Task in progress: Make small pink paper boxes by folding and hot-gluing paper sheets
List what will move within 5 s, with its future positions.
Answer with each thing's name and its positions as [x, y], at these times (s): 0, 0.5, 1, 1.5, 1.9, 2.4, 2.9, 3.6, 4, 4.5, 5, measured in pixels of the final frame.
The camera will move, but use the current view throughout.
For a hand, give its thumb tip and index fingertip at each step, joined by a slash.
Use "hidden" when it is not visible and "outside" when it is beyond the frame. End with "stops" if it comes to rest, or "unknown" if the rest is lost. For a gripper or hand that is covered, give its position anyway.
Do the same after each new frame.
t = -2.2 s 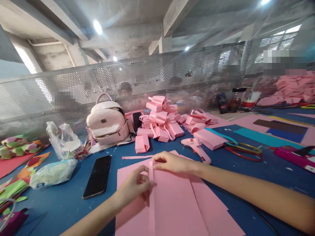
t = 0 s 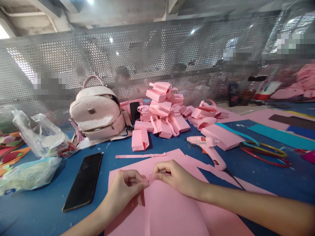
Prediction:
rectangular pink paper sheet: [177, 211] [172, 204] [171, 202] [161, 190] [162, 189] [161, 186] [157, 174] [158, 177] [160, 179] [160, 179] [160, 175]
narrow pink paper strip: [147, 210] [144, 205] [143, 205] [136, 193] [137, 193] [137, 189] [134, 181] [135, 184] [136, 186] [138, 186] [137, 183]
left hand: [153, 181]/[146, 189] [149, 183]/[140, 188] [148, 187]/[140, 191] [137, 168]/[129, 173] [136, 166]/[128, 174] [137, 168]/[129, 173] [138, 170]/[128, 173] [138, 166]/[133, 172] [138, 166]/[130, 176] [142, 169]/[132, 177] [142, 173]/[136, 178]
right hand: [149, 175]/[156, 183] [152, 173]/[165, 175] [153, 169]/[165, 174] [157, 156]/[158, 159] [156, 158]/[160, 159] [157, 155]/[155, 155] [156, 160]/[154, 160] [155, 162]/[160, 164] [156, 159]/[167, 161] [156, 158]/[171, 163] [156, 156]/[167, 165]

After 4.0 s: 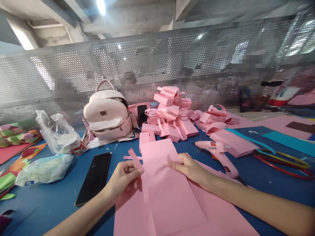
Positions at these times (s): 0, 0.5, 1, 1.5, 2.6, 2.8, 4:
rectangular pink paper sheet: [168, 182] [169, 182] [169, 178] [167, 173] [164, 162] [164, 161] [159, 155]
narrow pink paper strip: [145, 187] [147, 188] [147, 184] [144, 177] [143, 166] [140, 166] [140, 161]
left hand: [148, 167]/[139, 177] [151, 171]/[141, 178] [152, 175]/[145, 179] [151, 173]/[142, 179] [153, 180]/[143, 183] [151, 174]/[141, 180] [152, 176]/[139, 180]

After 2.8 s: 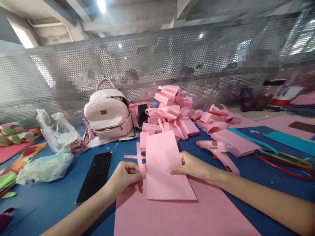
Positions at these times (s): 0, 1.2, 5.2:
rectangular pink paper sheet: [164, 160] [160, 155] [104, 158]
narrow pink paper strip: [141, 165] [141, 161] outside
left hand: [151, 174]/[142, 180] [152, 176]/[140, 179] outside

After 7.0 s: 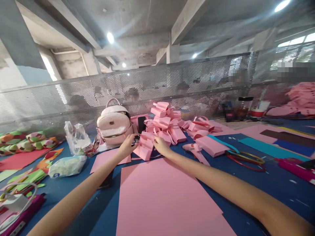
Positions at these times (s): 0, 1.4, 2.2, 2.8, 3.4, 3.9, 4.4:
partly folded pink paper box: [145, 146] [160, 166] [159, 162] [160, 167] [161, 182] [157, 192] [151, 182]
left hand: [139, 141]/[139, 135] [153, 181]/[160, 179] [153, 182]/[159, 181] [157, 188]/[159, 178] [150, 182]/[154, 172] [148, 178]/[147, 173] [144, 173]/[144, 168]
right hand: [146, 142]/[146, 139] [162, 169]/[161, 177] [162, 171]/[162, 178] [167, 179]/[167, 179] [168, 173]/[165, 177] [162, 182]/[168, 182] [155, 175]/[146, 171]

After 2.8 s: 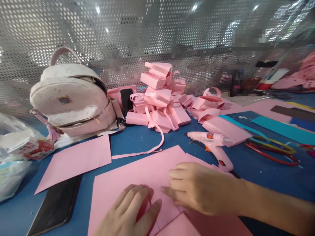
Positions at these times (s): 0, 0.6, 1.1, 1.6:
partly folded pink paper box: [172, 222] outside outside [149, 230]
left hand: [159, 233]/[160, 200] [144, 215]/[150, 195] [139, 207]/[138, 198] [131, 188]/[132, 180]
right hand: [172, 201]/[172, 198] [178, 200]/[170, 200] [166, 212]/[178, 211] [152, 196]/[136, 189]

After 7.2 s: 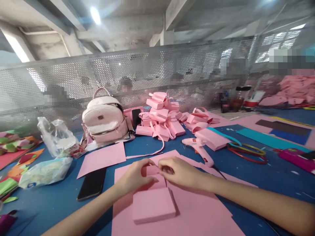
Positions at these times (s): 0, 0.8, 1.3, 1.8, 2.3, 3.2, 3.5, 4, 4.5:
partly folded pink paper box: [153, 198] [154, 189] [155, 188] [156, 186] [156, 181] [156, 181] [155, 183] stops
left hand: [157, 178]/[156, 167] [151, 170]/[150, 166] [150, 170]/[146, 168] [151, 172]/[148, 168] [153, 171]/[146, 167] [150, 167]/[152, 167] [149, 171]/[157, 172] [153, 170]/[158, 173] [153, 170]/[154, 172]
right hand: [164, 171]/[167, 176] [158, 162]/[169, 174] [158, 163]/[160, 170] [158, 162]/[164, 168] [158, 159]/[165, 166] [158, 162]/[162, 168] [158, 166]/[161, 167] [159, 167]/[158, 169] [159, 166]/[152, 167]

